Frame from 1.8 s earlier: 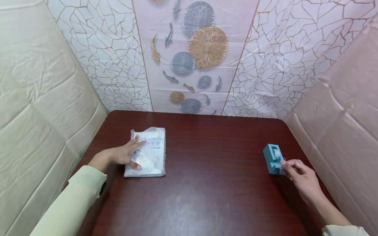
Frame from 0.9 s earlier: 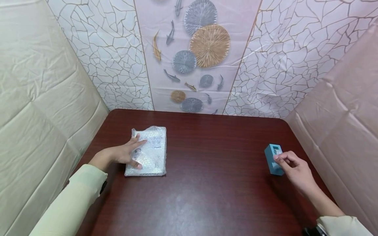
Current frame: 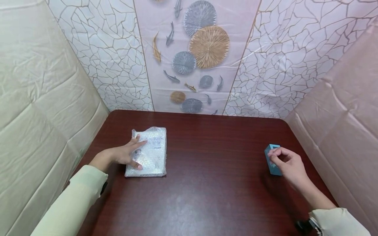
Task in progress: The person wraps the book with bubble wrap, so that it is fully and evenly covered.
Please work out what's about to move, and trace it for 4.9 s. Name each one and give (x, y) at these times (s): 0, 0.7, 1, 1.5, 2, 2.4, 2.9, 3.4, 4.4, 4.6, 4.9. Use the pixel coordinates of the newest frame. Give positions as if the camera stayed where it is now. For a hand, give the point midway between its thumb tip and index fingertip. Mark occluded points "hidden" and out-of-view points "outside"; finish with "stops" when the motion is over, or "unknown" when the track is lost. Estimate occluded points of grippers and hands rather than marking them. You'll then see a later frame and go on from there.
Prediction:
piece of clear tape: (269, 153) (258, 151) (252, 149) (243, 145) (235, 144) (228, 144) (220, 144) (213, 143) (198, 145) (194, 145) (186, 147)
right hand: (272, 157) (264, 155) (257, 151) (248, 148) (239, 144) (234, 143) (226, 143) (218, 143) (203, 142) (198, 142) (190, 144)

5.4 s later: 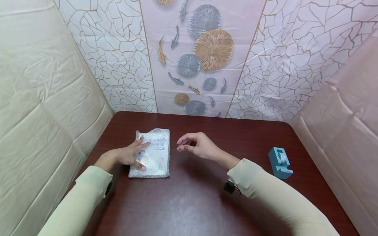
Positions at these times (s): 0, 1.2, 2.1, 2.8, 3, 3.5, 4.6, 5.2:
piece of clear tape: (180, 149) (168, 147) (159, 149) (159, 148) (157, 149) (155, 150) (151, 151) (149, 152)
right hand: (183, 146) (172, 146) (164, 148) (161, 146) (161, 146) (159, 147) (155, 148) (155, 148)

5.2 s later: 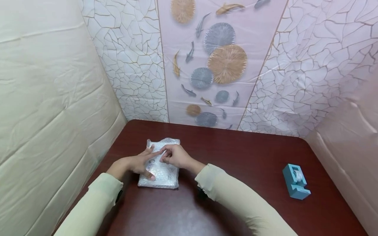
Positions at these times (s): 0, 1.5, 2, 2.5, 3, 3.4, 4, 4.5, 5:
left hand: (163, 163) (161, 164) (162, 164) (161, 164) (162, 162) (159, 168) (159, 171) stops

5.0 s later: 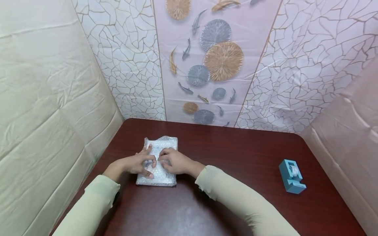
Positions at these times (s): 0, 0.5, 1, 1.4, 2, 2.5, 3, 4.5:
left hand: (157, 171) (158, 172) (158, 166) (158, 160) (161, 155) (160, 154) (163, 157) (164, 158)

